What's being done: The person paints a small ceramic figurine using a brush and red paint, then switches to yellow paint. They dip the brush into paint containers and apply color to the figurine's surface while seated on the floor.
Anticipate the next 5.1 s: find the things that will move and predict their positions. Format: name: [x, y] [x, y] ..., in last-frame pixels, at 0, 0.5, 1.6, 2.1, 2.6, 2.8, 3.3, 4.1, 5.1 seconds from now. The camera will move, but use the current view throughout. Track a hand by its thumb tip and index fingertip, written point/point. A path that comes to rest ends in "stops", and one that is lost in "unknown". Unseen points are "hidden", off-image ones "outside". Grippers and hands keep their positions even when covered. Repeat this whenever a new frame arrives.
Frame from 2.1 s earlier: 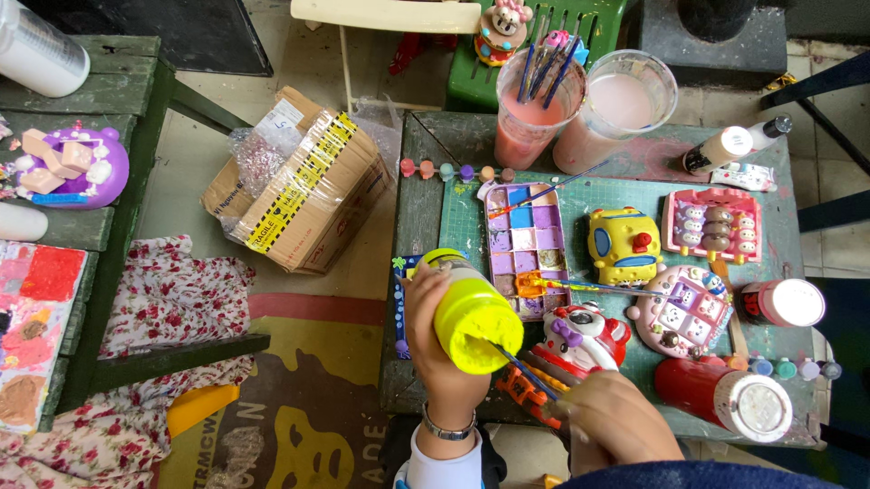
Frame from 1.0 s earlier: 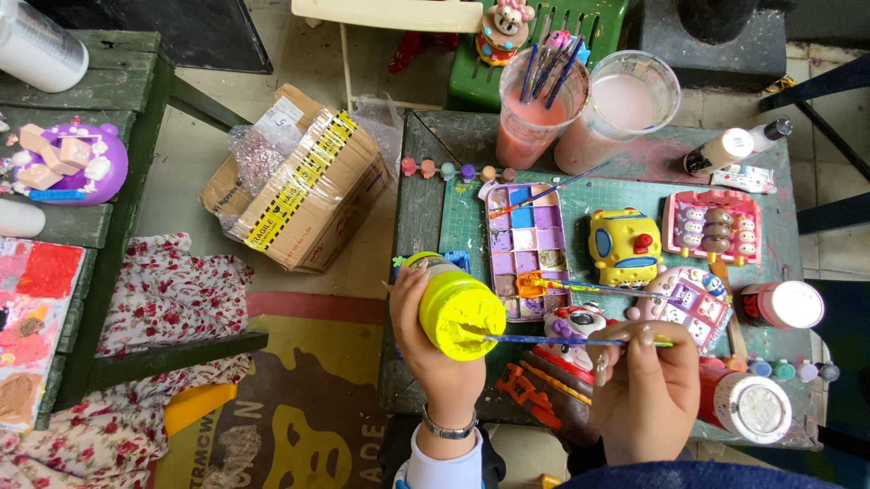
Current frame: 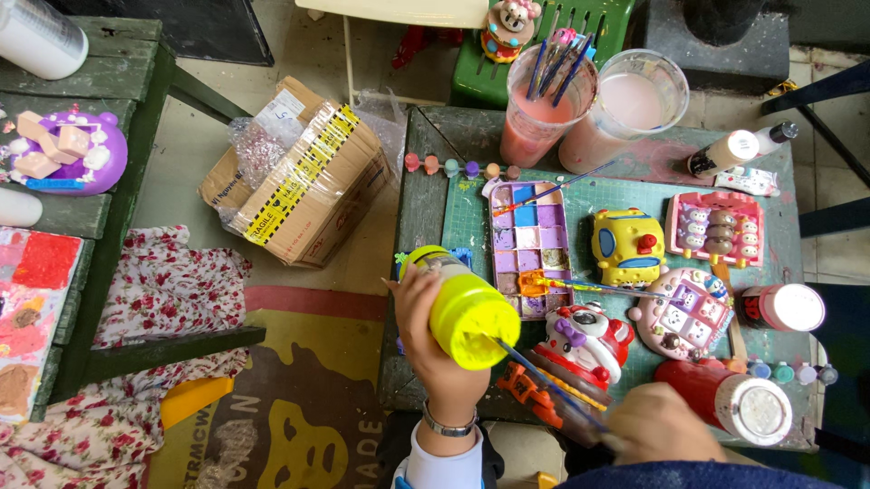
neon yellow paint jar: [464, 311] [476, 315] [467, 309] [424, 299] [419, 297] [415, 296] [414, 296] stops
blue paintbrush with yellow-stained tip: [551, 387] [578, 379] [638, 367] [582, 300] [563, 304] [568, 295] [561, 285] [587, 281] [591, 293]
left hand: [496, 312]/[436, 282] [511, 320]/[458, 291] [491, 306]/[437, 278] [451, 294]/[383, 276] [449, 293]/[378, 273] [447, 292]/[374, 272] [449, 291]/[375, 270] stops
right hand: [596, 441]/[590, 422] [646, 394]/[642, 394] [734, 383]/[715, 388] [617, 314]/[620, 307] [585, 316]/[586, 310] [591, 298]/[599, 297] [577, 287]/[588, 285] [624, 283]/[646, 278] [627, 314]/[638, 304]

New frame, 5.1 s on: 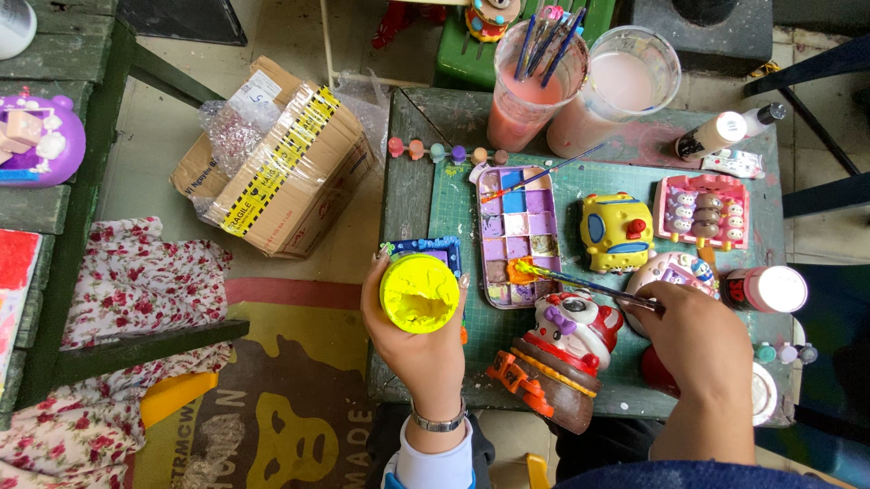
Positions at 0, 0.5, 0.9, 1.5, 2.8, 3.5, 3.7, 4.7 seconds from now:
blue paintbrush with yellow-stained tip: [594, 287] [592, 279] [586, 273] [566, 281] [589, 261] [572, 275] [579, 270] [571, 281]
left hand: [463, 285]/[383, 262] [462, 287]/[382, 264] [462, 285]/[382, 262] [467, 280]/[390, 255] [471, 279]/[397, 254] stops
right hand: [631, 308]/[641, 297] [621, 291]/[633, 275] [615, 273]/[634, 249] [565, 272]/[571, 275] [605, 259]/[598, 257] [575, 278]/[584, 270] [586, 264]/[598, 273] [566, 274]/[577, 281]

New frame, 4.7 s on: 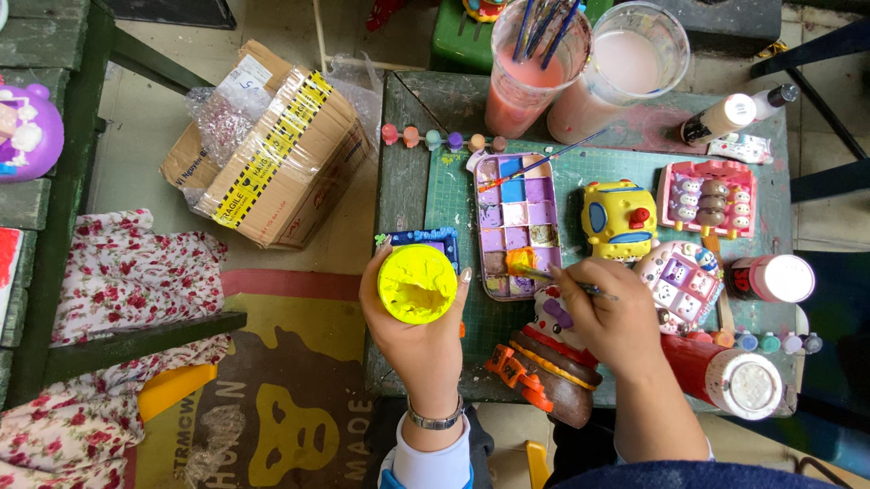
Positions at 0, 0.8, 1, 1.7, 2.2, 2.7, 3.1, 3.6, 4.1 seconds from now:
blue paintbrush with yellow-stained tip: [564, 280] [572, 269] [566, 271] [575, 263] [565, 270] [568, 260] [564, 273] [564, 277] [575, 265]
right hand: [559, 273]/[570, 280] [573, 263]/[583, 266] [564, 270]/[573, 271] [586, 250]/[597, 262] [566, 263]/[576, 267] [569, 262]/[580, 267] [568, 267]/[577, 268] [561, 273]/[574, 274] [572, 262]/[581, 267]

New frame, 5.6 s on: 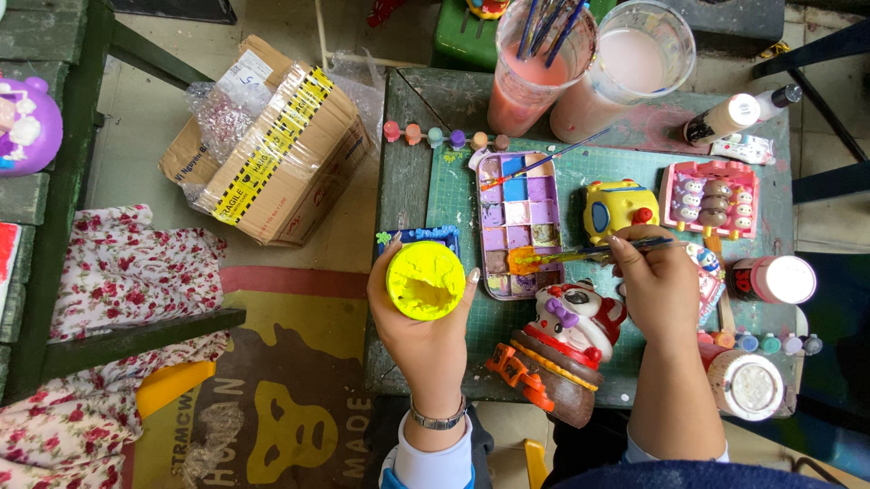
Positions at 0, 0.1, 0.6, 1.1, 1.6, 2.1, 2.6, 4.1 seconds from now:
blue paintbrush with yellow-stained tip: [601, 251] [600, 253] [573, 268] [575, 267] [574, 267] [576, 264] [568, 271] [580, 265]
right hand: [613, 240]/[614, 240] [608, 245]/[611, 243] [577, 261]/[587, 259] [574, 258]/[581, 258] [573, 259]/[581, 264] [572, 255]/[582, 260] [563, 266]/[573, 265] [636, 143]/[664, 103]

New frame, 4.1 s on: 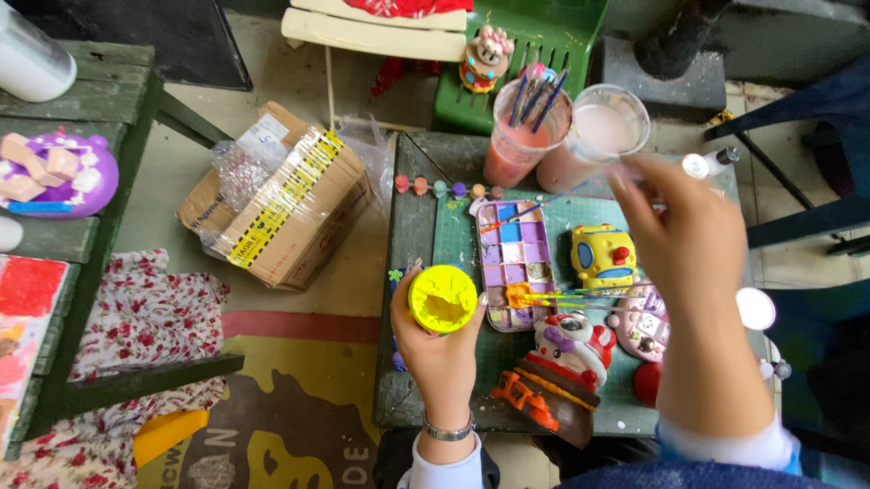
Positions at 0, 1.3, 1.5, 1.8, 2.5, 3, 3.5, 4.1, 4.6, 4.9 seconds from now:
dark blue paintbrush with reddish bristles: hidden [628, 97] [580, 120] hidden hidden hidden hidden hidden hidden hidden
thin brown paintbrush: hidden hidden hidden hidden hidden [574, 74] [613, 74] hidden hidden hidden
dark blue paintbrush: hidden hidden hidden hidden hidden hidden hidden hidden [581, 64] [612, 51]
right hand: [617, 192]/[637, 162] [705, 85]/[703, 93] [626, 103]/[638, 86] [557, 88]/[576, 61] [542, 100]/[558, 67] [617, 23]/[618, 13] [730, 1]/[736, 8] [548, 82]/[557, 36] outside outside

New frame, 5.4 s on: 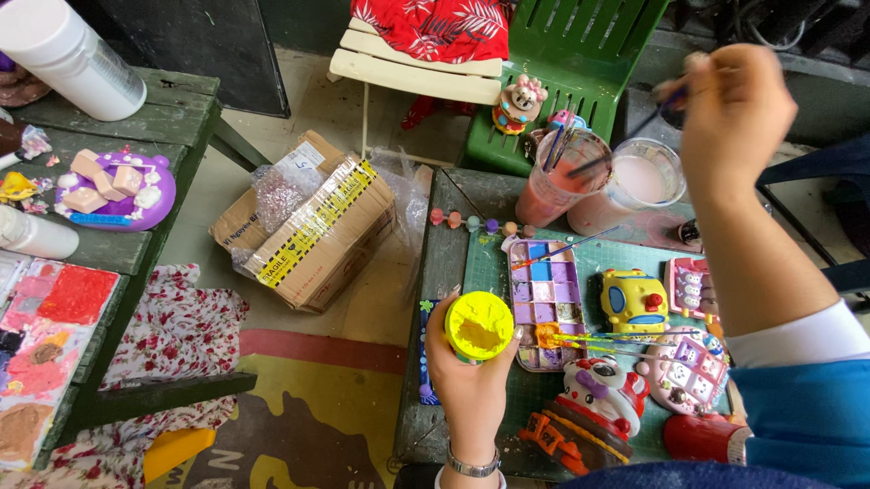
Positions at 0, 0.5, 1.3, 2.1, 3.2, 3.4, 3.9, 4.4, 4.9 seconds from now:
neon yellow paint jar: [480, 326] [477, 325] [480, 325] [479, 327] [514, 349] [522, 357] [531, 372] [528, 368] [513, 356]
dark blue paintbrush: [632, 132] [597, 168] stops
pale-handled paintbrush: hidden hidden [671, 93] [650, 128] [671, 452] [583, 446] [573, 452] [590, 445] [604, 414]
left hand: [515, 336]/[455, 299] [512, 336]/[454, 298] [515, 337]/[457, 299] [513, 339]/[455, 301] [529, 346]/[494, 312] [540, 357]/[503, 323] [562, 377]/[516, 346] [557, 375]/[511, 343] [535, 358]/[490, 325]
right hand: [696, 67]/[703, 70] [564, 120]/[572, 108] [726, 60]/[765, 29] [701, 110]/[710, 102] [770, 456]/[800, 458] [697, 463]/[715, 455] outside/[641, 481] outside/[661, 486] [713, 448]/[728, 458]

